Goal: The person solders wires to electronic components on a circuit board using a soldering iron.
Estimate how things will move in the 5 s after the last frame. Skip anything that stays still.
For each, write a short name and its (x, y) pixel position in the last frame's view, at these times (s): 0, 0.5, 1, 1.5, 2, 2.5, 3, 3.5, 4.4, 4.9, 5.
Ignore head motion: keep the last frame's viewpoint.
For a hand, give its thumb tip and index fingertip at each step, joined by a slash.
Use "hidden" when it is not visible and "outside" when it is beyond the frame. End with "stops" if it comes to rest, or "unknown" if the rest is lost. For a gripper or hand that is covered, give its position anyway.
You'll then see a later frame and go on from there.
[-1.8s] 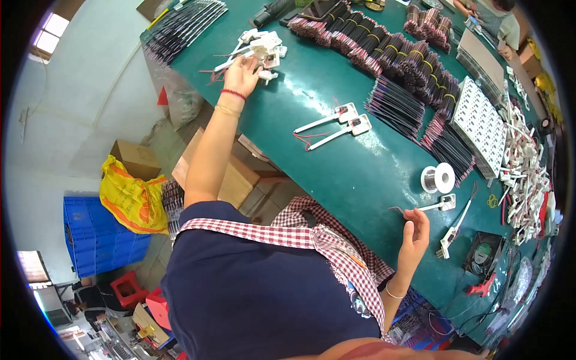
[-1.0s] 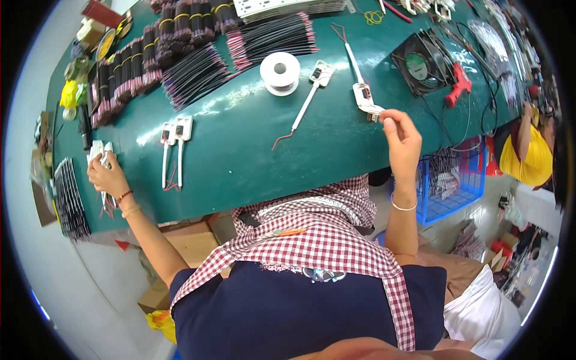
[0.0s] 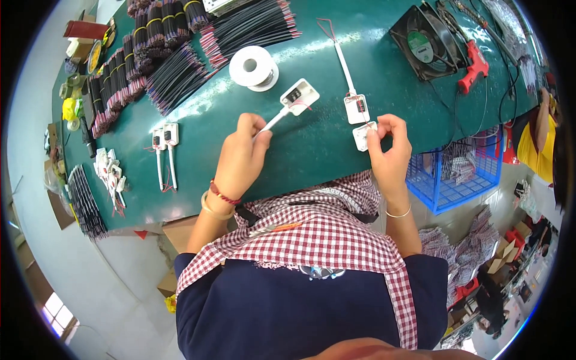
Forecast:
white switch housing with tube and red wires: (290, 105) (247, 93) (318, 35) (356, 49) (357, 40) (359, 45) stops
left hand: (267, 133)/(261, 129) (225, 126)/(226, 116) (273, 62)/(286, 44) (313, 40)/(323, 43) (326, 19)/(334, 20) outside outside outside outside outside outside
right hand: (372, 133)/(380, 121) (398, 119)/(393, 102) (413, 117)/(407, 106) (407, 122)/(402, 118) (415, 121)/(409, 116) (422, 119)/(414, 113) (314, 198)/(292, 179) outside outside (414, 174)/(393, 163) (412, 168)/(394, 159)

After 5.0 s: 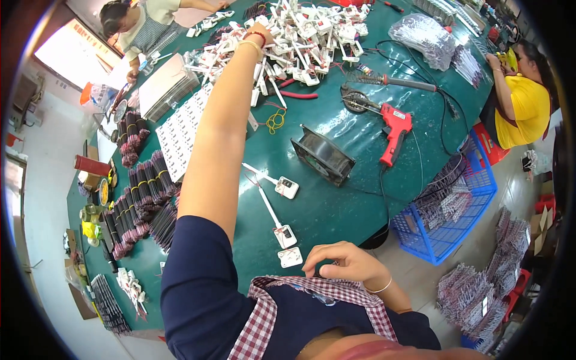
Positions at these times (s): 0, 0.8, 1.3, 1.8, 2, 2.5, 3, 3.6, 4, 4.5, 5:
white switch housing with tube and lid: hidden (189, 20) (216, 20) (219, 37) (212, 39) (231, 45) (159, 79) (176, 275) (202, 293) (249, 271) (230, 282)
white switch housing with tube and red wires: hidden hidden hidden hidden hidden (235, 46) (181, 83) (185, 273) (207, 289) (262, 299) (263, 252)
left hand: (273, 39)/(261, 32) (183, 16)/(194, 5) (214, 27)/(220, 11) (226, 40)/(216, 24) (218, 40)/(213, 37) (239, 57)/(228, 36) (166, 74)/(183, 69) (176, 283)/(177, 261) (201, 296)/(199, 279) (277, 296)/(277, 284) (231, 272)/(229, 259)
right hand: (323, 273)/(309, 270) (354, 260)/(342, 260) (341, 269)/(330, 268) (332, 265)/(321, 263) (327, 260)/(318, 259) (324, 255)/(315, 254) (316, 256)/(308, 252) (214, 251)/(203, 232) (222, 274)/(219, 261) (268, 284)/(277, 250) (254, 284)/(238, 250)

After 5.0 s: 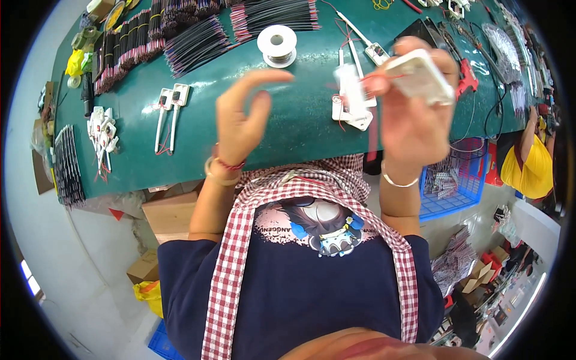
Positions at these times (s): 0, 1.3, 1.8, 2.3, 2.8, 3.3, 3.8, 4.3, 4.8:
white switch housing with tube and lid: (357, 93) (266, 116) (249, 28) (270, 34) (279, 43) (266, 39) (268, 45) (252, 100) (263, 100)
white spool of solder wire: (277, 45) (277, 45) (277, 45) (277, 45) (277, 45) (280, 55) (293, 60) (288, 94) (288, 94)
red soldering gun: (467, 77) (471, 82) (490, 110) (496, 138) (499, 147) (505, 164) (506, 156) (512, 160) (523, 169)
left hand: (283, 110)/(305, 87) (281, 139)/(278, 120) (277, 53)/(262, 28) (282, 45)/(286, 17) (288, 54)/(300, 32) (282, 53)/(301, 30) (295, 81)/(308, 39) (249, 99)/(246, 53) (275, 106)/(273, 100)
right hand: (419, 102)/(430, 52) (460, 84)/(471, 99) (480, 112)/(477, 116) (484, 140)/(480, 144) (486, 145)/(482, 146) (491, 159)/(487, 159) (492, 154)/(487, 157) (502, 159)/(495, 162) (513, 185)/(509, 173)

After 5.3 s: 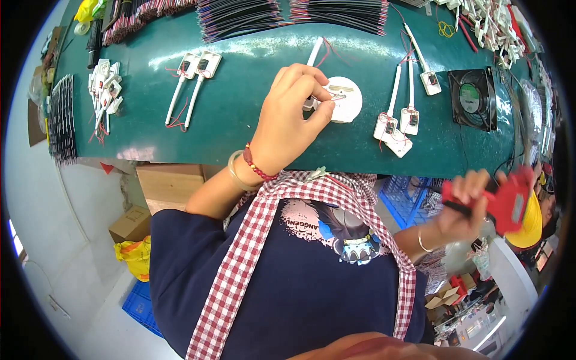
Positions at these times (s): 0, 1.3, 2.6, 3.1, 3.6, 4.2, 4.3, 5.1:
white switch housing with tube and lid: (315, 93) (327, 96) (319, 94) stops
red soldering gun: (508, 202) (410, 125) (469, 155) (466, 148) (466, 150) (470, 154) (469, 153) (481, 142)
left hand: (328, 106)/(322, 101) (331, 109)/(329, 109) (334, 109)/(332, 112) (335, 110)/(334, 113) (335, 109)/(333, 112) (335, 109)/(334, 112) (335, 109)/(334, 112) (328, 108)/(326, 106)
right hand: (485, 203)/(497, 170) (367, 132)/(369, 102) (456, 180)/(445, 159) (449, 173)/(442, 155) (450, 170)/(447, 162) (445, 182)/(448, 157) (445, 182)/(449, 155) (455, 165)/(444, 147)

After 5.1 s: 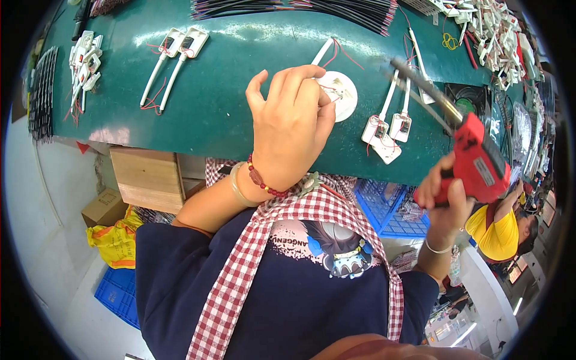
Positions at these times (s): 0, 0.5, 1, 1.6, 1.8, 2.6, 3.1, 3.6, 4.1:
red soldering gun: (477, 162) (407, 123) (404, 144) (437, 197) (433, 200) (433, 204) (437, 206) (431, 205) (437, 214)
right hand: (449, 182)/(438, 161) (367, 134)/(367, 98) (368, 146)/(376, 117) (413, 216)/(409, 183) (403, 217)/(406, 187) (401, 221)/(406, 198) (407, 223)/(407, 198) (399, 220)/(401, 201) (406, 228)/(407, 202)

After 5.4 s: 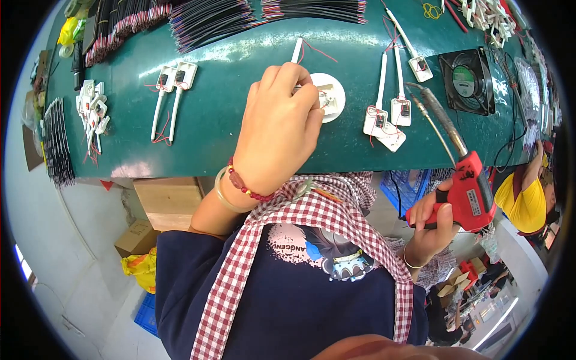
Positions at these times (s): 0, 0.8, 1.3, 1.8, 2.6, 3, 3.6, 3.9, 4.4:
white switch housing with tube and lid: (304, 90) (308, 88) (269, 79) (71, 143) (80, 110) stops
red soldering gun: (470, 193) (488, 212) (481, 246) (454, 282) (517, 247) (517, 171) (511, 119) (510, 127) (510, 127)
left hand: (313, 109)/(309, 104) (315, 112)/(336, 81) (274, 112)/(269, 94) (85, 114)/(70, 129) (391, 38)/(404, 31) (481, 94)/(471, 92) unknown
right hand: (449, 203)/(444, 180) (465, 196)/(461, 175) (468, 189)/(463, 164) (474, 177)/(468, 153) (485, 218)/(486, 198) (495, 155)/(491, 145) (492, 102)/(482, 101) (500, 102)/(496, 120) outside/(488, 12)

